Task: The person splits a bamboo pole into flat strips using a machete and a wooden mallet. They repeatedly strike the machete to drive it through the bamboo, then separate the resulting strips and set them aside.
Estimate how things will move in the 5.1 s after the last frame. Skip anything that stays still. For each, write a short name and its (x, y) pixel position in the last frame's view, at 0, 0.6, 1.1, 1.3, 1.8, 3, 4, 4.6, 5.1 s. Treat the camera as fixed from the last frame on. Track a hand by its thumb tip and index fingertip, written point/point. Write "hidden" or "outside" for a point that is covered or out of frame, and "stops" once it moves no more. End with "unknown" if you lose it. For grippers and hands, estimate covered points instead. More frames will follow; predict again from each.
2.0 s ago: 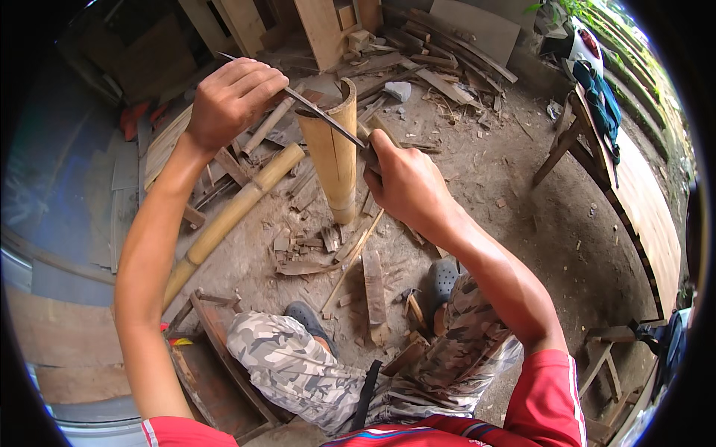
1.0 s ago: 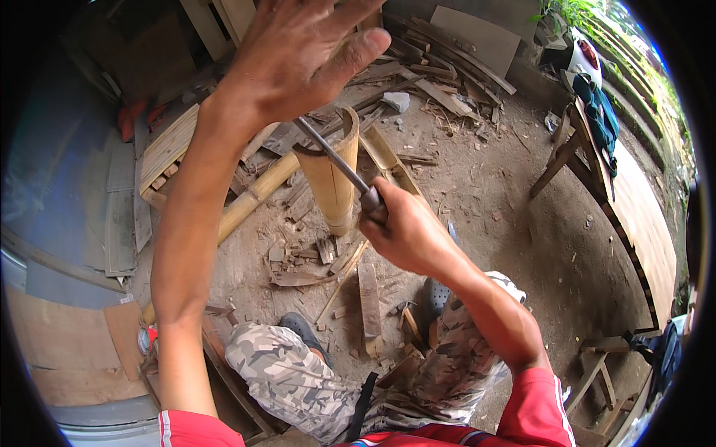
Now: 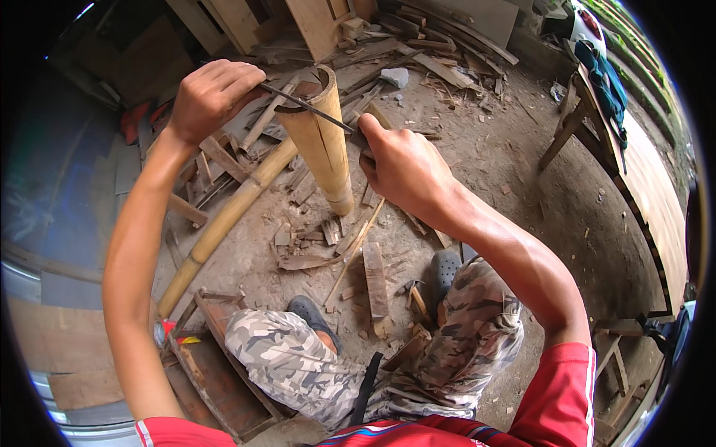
machete: (308, 107) (301, 107) (291, 111) (295, 128) (300, 133) (284, 99) (276, 94) (283, 120) (291, 130)
partly split bamboo section: (322, 149) (314, 147) (307, 147) (308, 155) (306, 150) (301, 143) (296, 143) (301, 150) (302, 156)
left hand: (256, 90)/(260, 74) (237, 80)/(224, 56) outside (288, 22)/outside (289, 52)/(289, 40) (228, 95)/(233, 83) (220, 110)/(204, 104) (265, 132)/(286, 125) (225, 109)/(219, 103)
right hand: (369, 161)/(372, 138) (342, 153)/(347, 136) (337, 176)/(346, 166) (345, 188)/(354, 176) (340, 181)/(349, 169) (333, 119)/(324, 102) (317, 129)/(319, 114) (316, 177)/(327, 163) (316, 190)/(333, 189)

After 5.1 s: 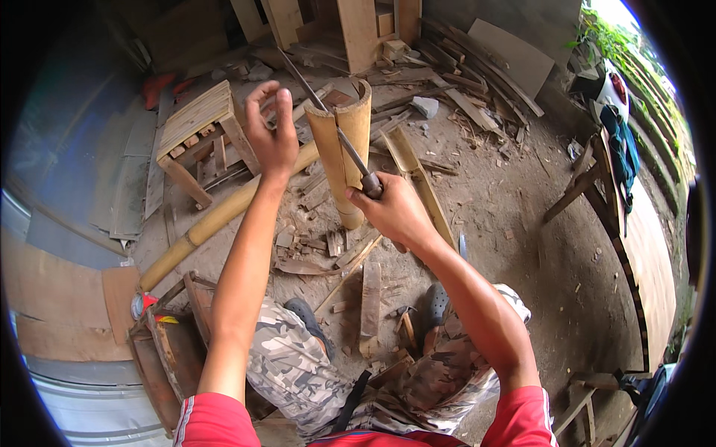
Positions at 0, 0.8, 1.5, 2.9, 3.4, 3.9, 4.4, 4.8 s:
machete: (338, 132) (403, 4) (393, 41) (345, 43) (345, 145) (369, 139) (356, 45) (351, 161)
partly split bamboo section: (342, 160) (353, 126) (352, 107) (313, 112) (335, 132) (356, 122) (326, 100) (341, 136)
left hand: (282, 93)/(273, 86) (242, 166)/(254, 177) (232, 170)/(251, 174) (221, 166)/(242, 172) (228, 161)/(248, 171) (223, 163)/(242, 169) (217, 170)/(236, 176) (225, 166)/(245, 174)
right hand: (350, 195)/(364, 198) (390, 38)/(434, 62) (416, 86)/(444, 91) (365, 93)/(382, 83) (363, 170)/(369, 163) (385, 160)/(390, 144) (387, 74)/(393, 58) (364, 188)/(371, 177)

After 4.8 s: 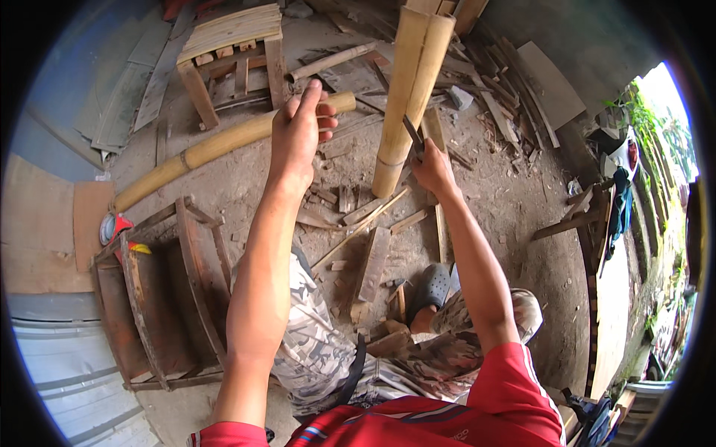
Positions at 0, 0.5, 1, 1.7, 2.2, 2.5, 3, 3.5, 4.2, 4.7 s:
machete: (409, 127) (487, 39) (420, 121) (442, 142) (494, 64) (449, 137) (488, 83) (493, 68) (434, 104) (424, 156)
partly split bamboo section: (408, 101) (434, 60) (416, 100) (444, 125) (454, 71) (447, 123) (464, 77) (460, 67) (426, 85) (438, 128)
left hand: (314, 82)/(325, 100) (292, 85)/(302, 100) (297, 83)/(308, 98) (303, 82)/(313, 97) (309, 81)/(319, 96) (313, 81)/(322, 96) (308, 77)/(319, 96) (287, 84)/(300, 100) (283, 85)/(294, 99) (290, 83)/(302, 98)
right hand: (414, 157)/(422, 149) (485, 78)/(491, 74) (428, 147)/(433, 140) (447, 170)/(448, 165) (497, 113)/(500, 108) (452, 167)/(454, 165) (490, 132)/(492, 129) (497, 107)/(502, 104) (450, 134)/(453, 126) (439, 184)/(440, 177)

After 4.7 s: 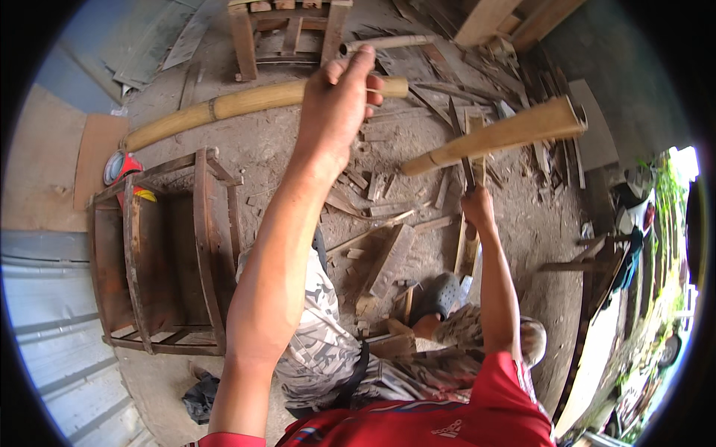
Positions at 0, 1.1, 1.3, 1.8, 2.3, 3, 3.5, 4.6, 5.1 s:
machete: (465, 163) (495, 107) (570, 82) (485, 137) (473, 171) (553, 102) (454, 141) (469, 149) (524, 71)
partly split bamboo section: (487, 140) (492, 91) (539, 71) (499, 112) (507, 142) (529, 80) (469, 108) (480, 125) (500, 65)
left hand: (383, 52)/(383, 73) (379, 57)/(376, 81) (389, 66)/(384, 85) (396, 66)/(388, 87) (400, 62)/(394, 83) (396, 57)/(392, 80) (398, 64)/(391, 86) (396, 64)/(387, 84) (386, 60)/(380, 80)
right hand: (474, 196)/(476, 188) (479, 135)/(482, 136) (539, 112)/(541, 113) (475, 170)/(477, 169) (462, 196)/(462, 195) (560, 143)/(566, 150) (440, 167)/(446, 172) (461, 168)/(461, 168) (513, 111)/(512, 112)

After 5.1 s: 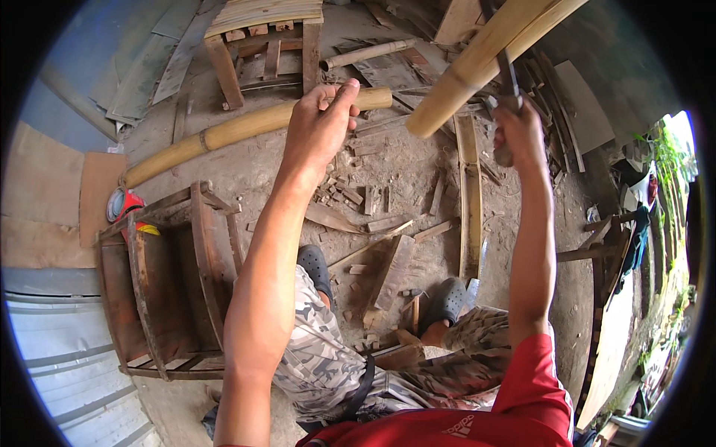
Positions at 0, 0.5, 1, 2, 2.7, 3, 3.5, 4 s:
machete: (505, 67) (459, 162) (541, 82) (420, 175) (384, 165) (362, 155) (330, 176) (351, 174)
partly split bamboo section: (479, 65) (474, 127) (513, 67) (455, 120) (423, 126) (376, 117) (322, 130) (364, 124)
wooden block mallet: (392, 276) (392, 276) (392, 276) (392, 276) (392, 276) (399, 271) (397, 267) (411, 257)
left hand: (357, 81)/(356, 100) (359, 79)/(357, 101) (358, 78)/(356, 100) (428, 186)/(413, 202) (387, 187)/(367, 190) (350, 189)/(333, 193) (314, 212)/(302, 213) (332, 205)/(322, 204)
right hand: (498, 111)/(497, 111) (453, 191)/(453, 192) (533, 144)/(536, 140) (404, 194)/(412, 182) (398, 279)/(401, 288) (360, 303)/(385, 291) (362, 298)/(366, 293) (393, 278)/(378, 275)

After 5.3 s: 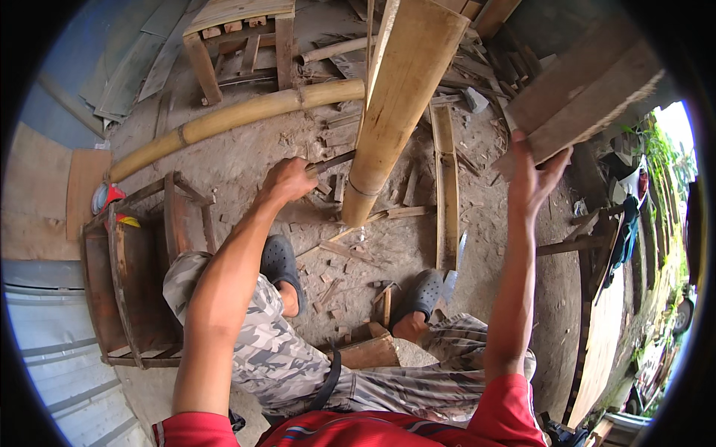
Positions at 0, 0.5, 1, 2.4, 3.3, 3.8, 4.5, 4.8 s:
machete: (341, 159) (356, 165) (346, 165) (350, 178) (329, 190) stops
partly split bamboo section: (392, 117) (413, 129) (399, 122) (423, 141) (398, 137) (397, 142) (404, 140) (404, 136)
wooden block mallet: (576, 98) (518, 84) (435, 168) (455, 177) (519, 77) (448, 141) (500, 90) (404, 192)
left hand: (312, 183)/(305, 174) (324, 188)/(314, 183) (315, 192)/(308, 190) (322, 192)/(313, 193) (309, 213)/(299, 212) (311, 209)/(302, 211) (305, 203)/(302, 209) (305, 206)/(298, 210)
right hand: (511, 138)/(544, 128) (507, 152)/(526, 141) (441, 209)/(461, 193) (456, 205)/(471, 194) (486, 144)/(516, 134) (453, 180)/(471, 168) (480, 160)/(501, 150) (415, 226)/(432, 203)

